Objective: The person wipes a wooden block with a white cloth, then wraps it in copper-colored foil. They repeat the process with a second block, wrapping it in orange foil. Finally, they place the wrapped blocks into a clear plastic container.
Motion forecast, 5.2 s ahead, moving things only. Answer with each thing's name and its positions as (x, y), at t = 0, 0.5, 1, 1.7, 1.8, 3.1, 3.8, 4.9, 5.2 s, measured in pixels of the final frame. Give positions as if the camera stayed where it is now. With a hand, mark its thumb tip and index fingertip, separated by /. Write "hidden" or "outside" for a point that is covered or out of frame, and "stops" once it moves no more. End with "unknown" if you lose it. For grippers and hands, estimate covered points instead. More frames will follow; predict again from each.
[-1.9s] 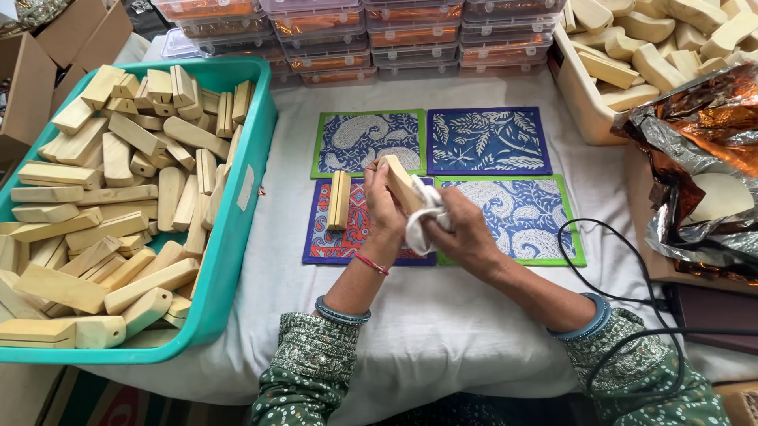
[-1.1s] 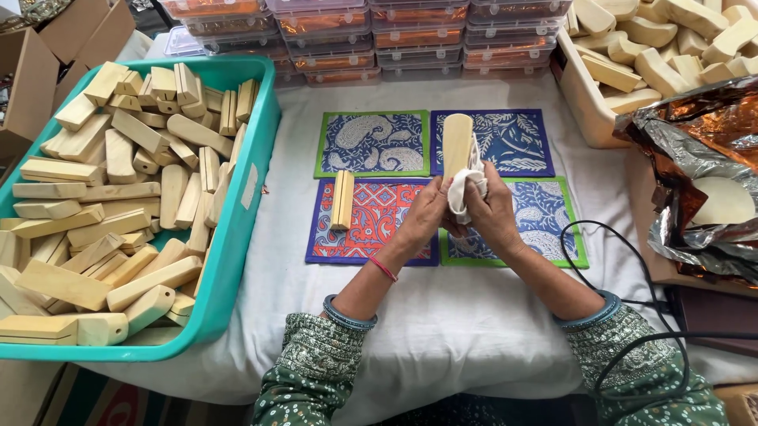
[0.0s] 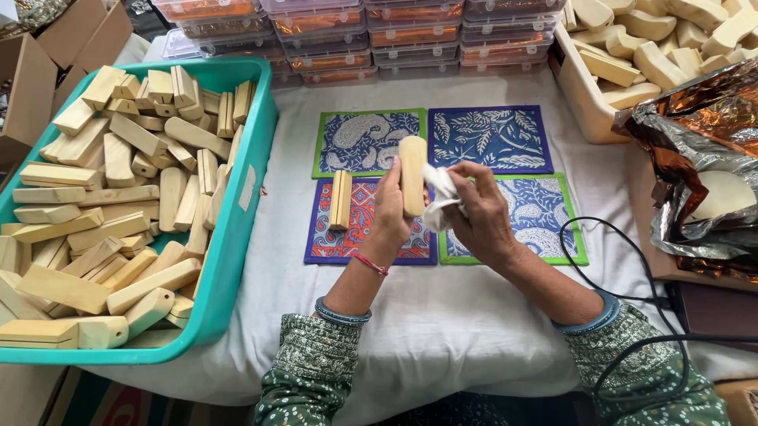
pale wooden block: (412, 175) (435, 198) (432, 199) (441, 199) (445, 200) (423, 181) (430, 180) (439, 210) (435, 193)
white cloth: (438, 195) (451, 174) (442, 181) (463, 170) (472, 165) (424, 221) (439, 209) (454, 185) (457, 189)
left hand: (394, 159)/(417, 162) (414, 162)/(451, 178) (413, 162)/(449, 173) (437, 166)/(458, 186) (448, 172)/(462, 183) (408, 162)/(425, 159) (420, 157)/(438, 170) (438, 169)/(455, 171) (425, 162)/(440, 165)
right hand: (441, 200)/(446, 172) (457, 181)/(460, 149) (450, 190)/(450, 165) (471, 170)/(469, 152) (478, 164)/(471, 154) (437, 226)/(425, 205) (446, 209)/(438, 184) (465, 181)/(461, 166) (460, 189)/(452, 182)

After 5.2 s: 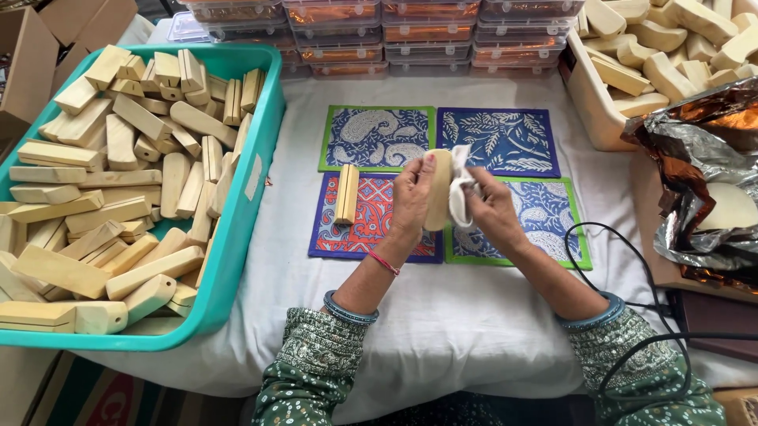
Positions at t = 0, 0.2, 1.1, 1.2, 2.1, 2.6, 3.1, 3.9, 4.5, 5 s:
pale wooden block: (437, 189) (419, 181) (442, 176) (442, 196) (460, 197) (433, 169) (449, 207) (447, 205) (454, 200) (428, 182)
white cloth: (459, 187) (442, 207) (438, 190) (459, 176) (488, 167) (429, 208) (464, 176) (461, 186) (480, 170) (442, 220)
left hand: (428, 158)/(443, 162) (401, 151)/(414, 151) (430, 170)/(446, 164) (438, 171)/(453, 171) (477, 189)/(478, 186) (413, 155)/(441, 161) (447, 174)/(467, 183) (441, 170)/(460, 202) (463, 176)/(466, 195) (415, 157)/(429, 161)
right hand: (462, 187)/(454, 180) (444, 206)/(440, 191) (451, 197)/(446, 174) (467, 181)/(463, 153) (493, 162)/(482, 159) (438, 224)/(431, 194) (471, 179)/(469, 154) (468, 184)/(466, 160) (487, 166)/(475, 167) (441, 213)/(441, 212)

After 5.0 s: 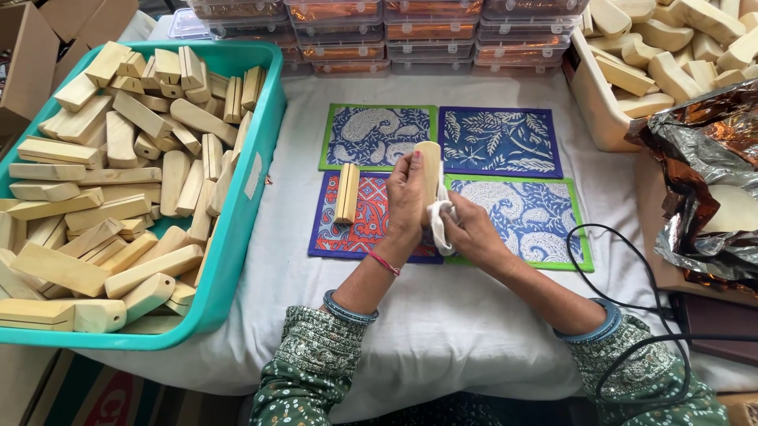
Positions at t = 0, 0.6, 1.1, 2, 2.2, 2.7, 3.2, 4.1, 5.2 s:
pale wooden block: (428, 180) (439, 192) (418, 173) (460, 185) (455, 178) (449, 185) (444, 187) (452, 203) (461, 216)
white cloth: (442, 218) (455, 180) (421, 218) (488, 160) (476, 177) (468, 190) (459, 199) (480, 173) (475, 169)
left hand: (414, 155)/(429, 159) (432, 163)/(452, 163) (402, 147)/(421, 153) (484, 194)/(467, 154) (468, 180)/(460, 144) (463, 183)/(461, 142) (432, 160)/(461, 153) (453, 169)/(465, 151) (489, 200)/(478, 177)
right hand: (440, 211)/(441, 209) (459, 191)/(464, 157) (430, 234)/(420, 204) (498, 164)/(482, 162) (477, 181)/(466, 172) (469, 185)/(455, 177) (471, 196)/(453, 185) (472, 177)/(468, 165) (474, 171)/(470, 161)

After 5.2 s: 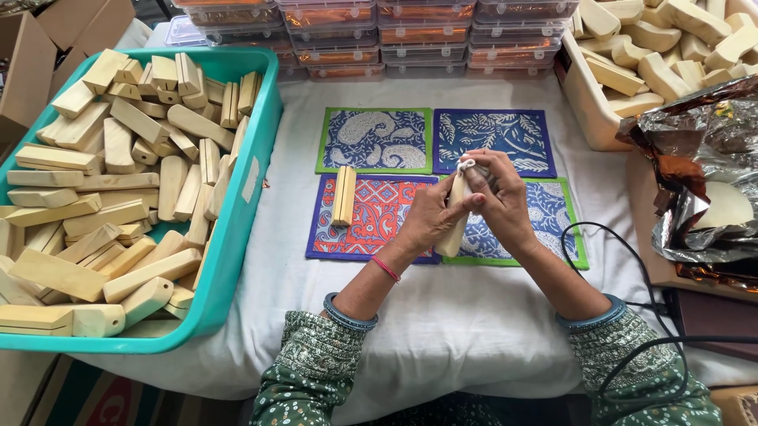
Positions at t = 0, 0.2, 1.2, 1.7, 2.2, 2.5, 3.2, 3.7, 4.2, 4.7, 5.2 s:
pale wooden block: (456, 215) (456, 216) (413, 176) (479, 171) (441, 151) (397, 161) (319, 186) (320, 190) (343, 176) (346, 194) (346, 194)
white cloth: (469, 168) (474, 177) (450, 198) (512, 142) (457, 176) (453, 178) (451, 180) (456, 176) (577, 144) (601, 153) (611, 167)
left hand: (483, 199)/(472, 176) (482, 194)/(461, 160) (392, 150)/(393, 151) (468, 186)/(470, 166) (444, 169)/(428, 148) (399, 167)/(390, 154) (312, 183)/(310, 184) (329, 186)/(305, 185) (370, 192)/(348, 166) (483, 224)/(479, 194) (484, 228)/(479, 199)
right hand: (468, 170)/(464, 161) (474, 170)/(468, 162) (428, 214)/(441, 179) (501, 152)/(508, 138) (460, 186)/(454, 178) (457, 187)/(451, 175) (453, 188)/(446, 174) (455, 184)/(452, 168) (559, 166)/(572, 155) (571, 173)/(585, 160) (755, 242)/outside

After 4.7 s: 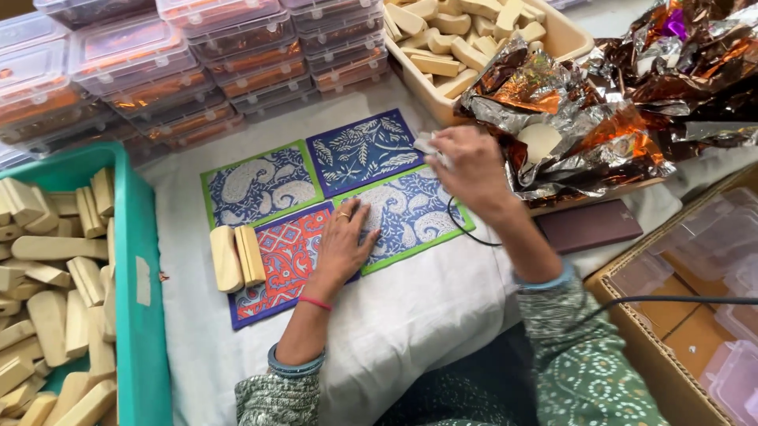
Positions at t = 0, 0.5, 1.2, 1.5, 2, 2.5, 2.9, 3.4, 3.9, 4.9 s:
white cloth: (429, 146) (440, 156) stops
copper foil sheet: hidden (556, 118) (528, 114) (529, 109) (552, 103) (551, 101) (570, 95) (601, 87) (589, 30) (354, 175)
left hand: (378, 231)/(364, 205) (380, 235)/(366, 209) (380, 236)/(367, 211) (380, 238)/(367, 212) (380, 238)/(367, 212) (380, 238)/(367, 212) (381, 237)/(368, 210) (521, 157)/(517, 106) (511, 174)/(499, 167) (364, 218)/(367, 219)
right hand: (427, 162)/(433, 146) (573, 165)/(585, 164) (532, 132)/(539, 109) (547, 107)/(554, 105) (601, 58)/(600, 55) (606, 50)/(603, 49) (636, 55)/(632, 67) (659, 61)/(653, 66) (699, 61)/(682, 61) (407, 237)/(390, 225)

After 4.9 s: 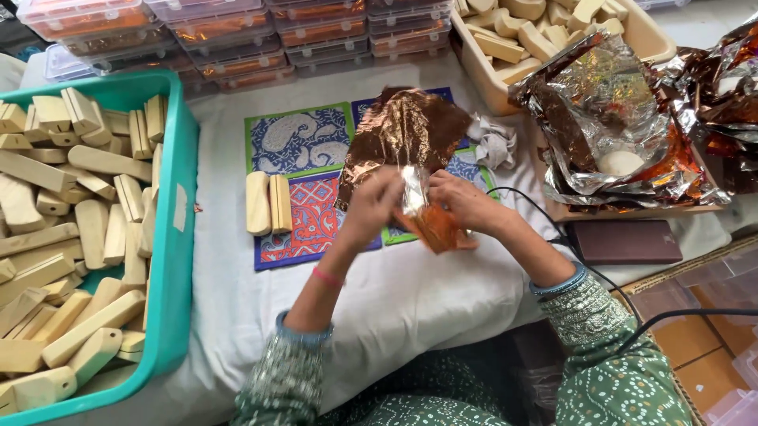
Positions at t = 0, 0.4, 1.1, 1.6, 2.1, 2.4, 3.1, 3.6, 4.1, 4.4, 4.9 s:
copper foil sheet: (400, 142) (388, 145) (388, 147) (390, 151) (389, 155) (391, 155) (391, 158) (390, 157) (387, 156) (377, 165) (380, 171)
orange foil sheet: (434, 222) (445, 201) (605, 107) (601, 129) (613, 121) (613, 121) (602, 103) (625, 118) (629, 110) stops
round cream stone: (621, 163) (621, 163) (621, 163) (621, 163) (621, 157) (623, 156) (591, 137) stops
left hand: (403, 186)/(404, 188) (397, 158)/(413, 159) (411, 166)/(419, 167) (416, 173)/(421, 172) (419, 177)/(423, 176) (418, 178)/(423, 175) (421, 181)/(423, 175) (423, 181)/(424, 175) (422, 181)/(422, 173) (400, 166)/(403, 160) (428, 202)/(400, 155)
right hand: (438, 215)/(423, 200) (464, 170)/(444, 167) (652, 147)/(638, 135) (610, 151)/(623, 155) (608, 185)/(600, 155) (609, 181)/(613, 138) (616, 95)/(613, 116) (650, 67)/(646, 72) (449, 132)/(451, 131) (411, 166)/(418, 138) (427, 162)/(436, 131)

